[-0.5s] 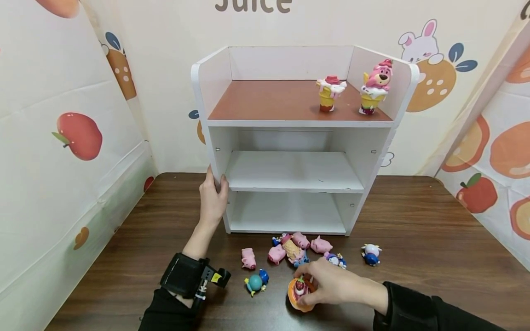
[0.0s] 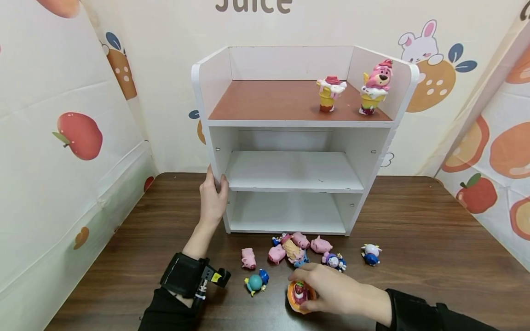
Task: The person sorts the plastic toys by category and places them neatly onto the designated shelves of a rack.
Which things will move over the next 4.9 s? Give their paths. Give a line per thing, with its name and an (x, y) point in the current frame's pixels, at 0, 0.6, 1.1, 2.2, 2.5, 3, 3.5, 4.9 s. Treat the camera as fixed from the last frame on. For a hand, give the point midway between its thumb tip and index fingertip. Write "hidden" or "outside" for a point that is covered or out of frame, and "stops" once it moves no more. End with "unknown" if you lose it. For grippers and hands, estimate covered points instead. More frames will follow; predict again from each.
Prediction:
pink bear toy with orange donut ring: (301, 295) (299, 300) (299, 293) (298, 291) (299, 290) (300, 260) (297, 218) (282, 92)
right hand: (294, 297) (292, 300) (296, 290) (293, 290) (294, 289) (295, 260) (293, 221) (279, 86)

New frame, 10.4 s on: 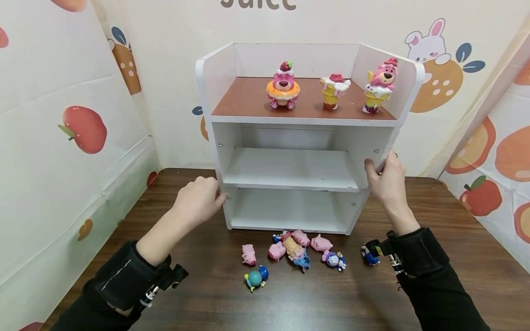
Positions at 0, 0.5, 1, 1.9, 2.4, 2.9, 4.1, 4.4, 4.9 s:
blue Stitch ice cream cone toy: (296, 253) (296, 253) (296, 253) (305, 262) (307, 259) (309, 257) (301, 250) (298, 251) (297, 253)
left hand: (220, 202) (270, 227) (296, 248) (303, 261) (306, 265) (305, 260) (306, 251) stops

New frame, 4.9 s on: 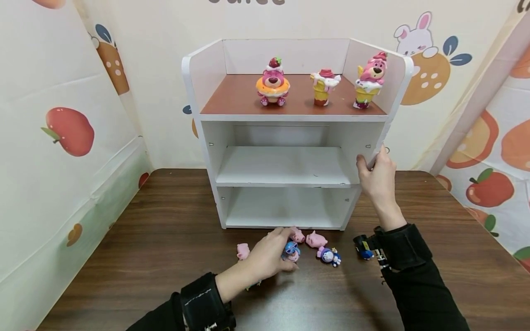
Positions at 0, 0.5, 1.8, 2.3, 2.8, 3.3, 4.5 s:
blue Stitch ice cream cone toy: (291, 251) (294, 252) (267, 233) (244, 195) (223, 157) (222, 106) (223, 82)
left hand: (297, 251) (297, 255) (270, 233) (246, 196) (228, 155) (227, 106) (226, 74)

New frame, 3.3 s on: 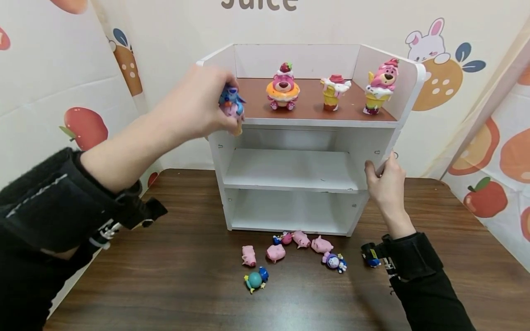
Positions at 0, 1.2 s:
blue Stitch ice cream cone toy: (234, 109) (235, 86)
left hand: (238, 109) (238, 78)

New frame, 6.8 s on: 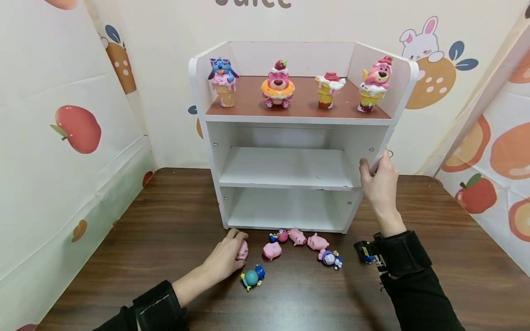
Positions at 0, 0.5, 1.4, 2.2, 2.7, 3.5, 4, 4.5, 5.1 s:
small pink pig toy: (242, 250) (242, 241) (240, 189) (241, 168) hidden hidden (235, 166) stops
left hand: (244, 251) (244, 243) (243, 191) (239, 173) (238, 167) (244, 166) (270, 205) (279, 240) (277, 255)

